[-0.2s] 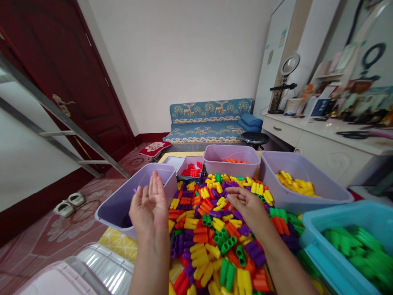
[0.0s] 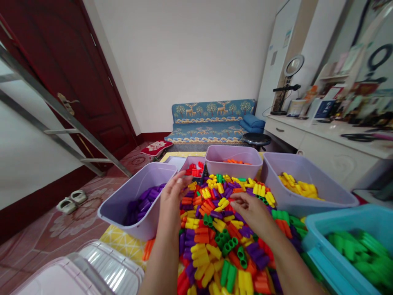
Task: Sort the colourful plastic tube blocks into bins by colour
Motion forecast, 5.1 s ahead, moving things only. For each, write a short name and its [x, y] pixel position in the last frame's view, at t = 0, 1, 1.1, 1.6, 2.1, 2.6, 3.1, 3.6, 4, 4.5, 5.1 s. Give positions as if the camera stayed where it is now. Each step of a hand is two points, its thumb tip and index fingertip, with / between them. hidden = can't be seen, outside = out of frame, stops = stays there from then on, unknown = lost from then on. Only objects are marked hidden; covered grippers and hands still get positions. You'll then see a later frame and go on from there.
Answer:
bunch of purple tube blocks: hidden [215, 201] [214, 200] [216, 194] [217, 196] [219, 196] [219, 198] [148, 182] hidden hidden hidden
yellow tube block: hidden [215, 211] [214, 209] [211, 202] [216, 212] [234, 243] [234, 243] [234, 243] [234, 243] [234, 243] hidden
left hand: [182, 181]/[183, 174] [216, 218]/[218, 191] [217, 216]/[218, 188] [222, 204]/[216, 195] [224, 210]/[221, 197] [224, 204]/[222, 197] [223, 204]/[223, 202] [150, 183]/[161, 179] [194, 189]/[192, 184] [215, 211]/[207, 195] [228, 209]/[222, 187]
right hand: [232, 203]/[230, 199] [224, 218]/[214, 194] [224, 214]/[215, 193] [221, 204]/[219, 189] [223, 199]/[220, 194] [224, 199]/[222, 193] [221, 206]/[217, 194] [220, 206]/[218, 195] [238, 199]/[237, 190] [231, 208]/[235, 195] [224, 207]/[222, 185]

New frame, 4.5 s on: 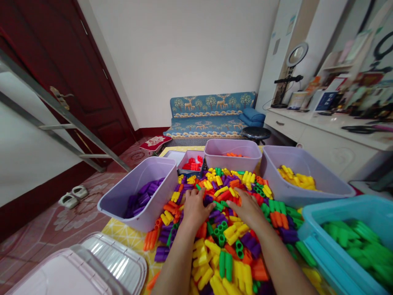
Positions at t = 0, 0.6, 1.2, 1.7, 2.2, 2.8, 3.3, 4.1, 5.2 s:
orange tube block: hidden [213, 195] [206, 190] [209, 194] [211, 191] [207, 193] [214, 194] hidden hidden
orange tube block: hidden [233, 198] [235, 197] [219, 191] [232, 185] [234, 198] [224, 194] hidden hidden
left hand: [214, 203]/[206, 188] [226, 201]/[221, 180] [215, 188]/[213, 178] [213, 184]/[215, 179] [216, 195]/[216, 178] [217, 199]/[212, 185] [223, 199]/[219, 190] [224, 226]/[223, 214] [222, 216]/[216, 192]
right hand: [230, 200]/[234, 187] [223, 199]/[221, 178] [223, 193]/[221, 179] [221, 195]/[218, 184] [229, 188]/[229, 179] [236, 196]/[234, 192] [227, 190]/[225, 187] [242, 212]/[248, 216] [231, 201]/[233, 188]

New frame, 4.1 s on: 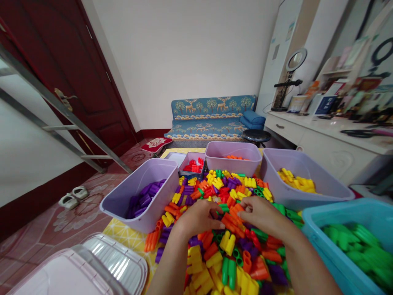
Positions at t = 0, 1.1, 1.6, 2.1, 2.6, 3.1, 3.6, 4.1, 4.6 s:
green tube block: [222, 208] [222, 208] [217, 205] [215, 199] [210, 194] [210, 196] [209, 194] [209, 195] hidden
yellow tube block: hidden [236, 197] [229, 192] [232, 186] [231, 187] [233, 185] [237, 198] hidden hidden
bunch of red tube blocks: hidden hidden [217, 195] [216, 190] [213, 188] [214, 189] [220, 192] stops
left hand: [225, 228]/[224, 216] [223, 218]/[216, 194] [223, 215]/[220, 187] [225, 204]/[220, 183] [224, 197]/[215, 178] [226, 197]/[218, 180] [223, 193]/[218, 182] [224, 193]/[222, 201] [225, 194]/[225, 191]
right hand: [243, 214]/[248, 218] [232, 203]/[234, 191] [225, 203]/[226, 182] [228, 196]/[229, 175] [225, 197]/[227, 176] [229, 193]/[228, 176] [224, 199]/[221, 186] [232, 191]/[230, 188] [231, 189]/[229, 181]

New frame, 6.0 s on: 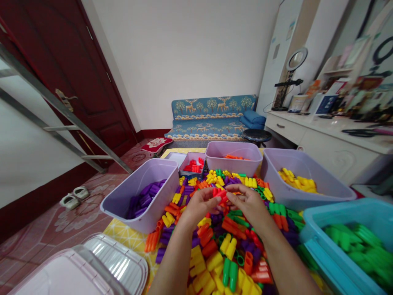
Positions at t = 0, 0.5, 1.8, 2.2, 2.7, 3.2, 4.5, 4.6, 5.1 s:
bunch of red tube blocks: [220, 195] [192, 165] hidden hidden hidden hidden hidden hidden hidden
green tube block: hidden hidden [227, 204] [219, 198] [215, 198] [214, 201] hidden hidden hidden
orange tube block: hidden hidden hidden [230, 201] [231, 196] [227, 195] [224, 201] stops
left hand: [225, 199]/[224, 196] [198, 166]/[194, 160] [225, 221]/[217, 190] [220, 213]/[215, 188] [218, 206]/[215, 192] [216, 204]/[216, 195] [224, 209]/[222, 191] [223, 209]/[220, 189] [227, 211]/[221, 196]
right hand: [226, 193]/[226, 190] [226, 194]/[225, 192] [237, 192]/[236, 190] [221, 207]/[220, 189] [225, 197]/[222, 188] [226, 198]/[223, 189] [224, 197]/[222, 188] [223, 198]/[221, 188] [224, 197]/[222, 193]

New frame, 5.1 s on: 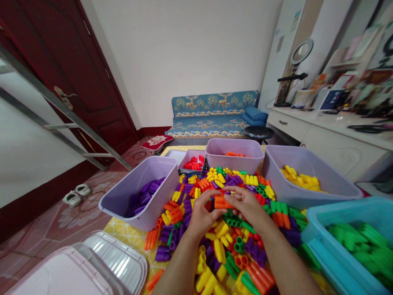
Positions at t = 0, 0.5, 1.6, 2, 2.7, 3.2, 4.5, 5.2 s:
orange tube block: [222, 202] [226, 208] [228, 191] [230, 204] [228, 205] [227, 206] hidden hidden
orange tube block: hidden hidden [208, 196] [207, 194] [215, 195] [204, 186] hidden hidden
left hand: [227, 210]/[221, 194] [232, 216]/[227, 201] [204, 192]/[210, 188] [204, 191]/[204, 185] [216, 198]/[213, 186] [208, 192]/[212, 190] [225, 205]/[213, 182] [220, 200]/[218, 191]
right hand: [224, 195]/[223, 191] [226, 198]/[224, 199] [230, 191]/[227, 186] [237, 200]/[235, 195] [220, 200]/[216, 193] [228, 201]/[227, 201] [225, 195]/[223, 183] [225, 203]/[219, 188]

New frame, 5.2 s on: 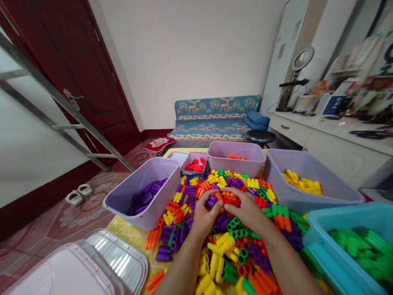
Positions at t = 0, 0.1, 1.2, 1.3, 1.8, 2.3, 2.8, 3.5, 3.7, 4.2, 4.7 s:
purple tube block: hidden hidden hidden hidden hidden [225, 201] [211, 195] [164, 178] [162, 180] hidden hidden
left hand: [221, 201]/[219, 192] [223, 203]/[221, 194] [225, 209]/[220, 193] [226, 209]/[220, 193] [211, 197]/[209, 212] [221, 202]/[223, 196] [213, 197]/[213, 190] [166, 177]/[154, 172] [160, 175]/[151, 173] [197, 183]/[199, 178] [211, 210]/[221, 199]
right hand: [226, 204]/[220, 190] [227, 204]/[221, 190] [223, 198]/[222, 195] [224, 198]/[222, 195] [246, 210]/[243, 205] [227, 206]/[222, 201] [222, 206]/[221, 200] [220, 210]/[216, 206] [220, 211]/[216, 206] [218, 233]/[208, 216] [229, 204]/[229, 203]

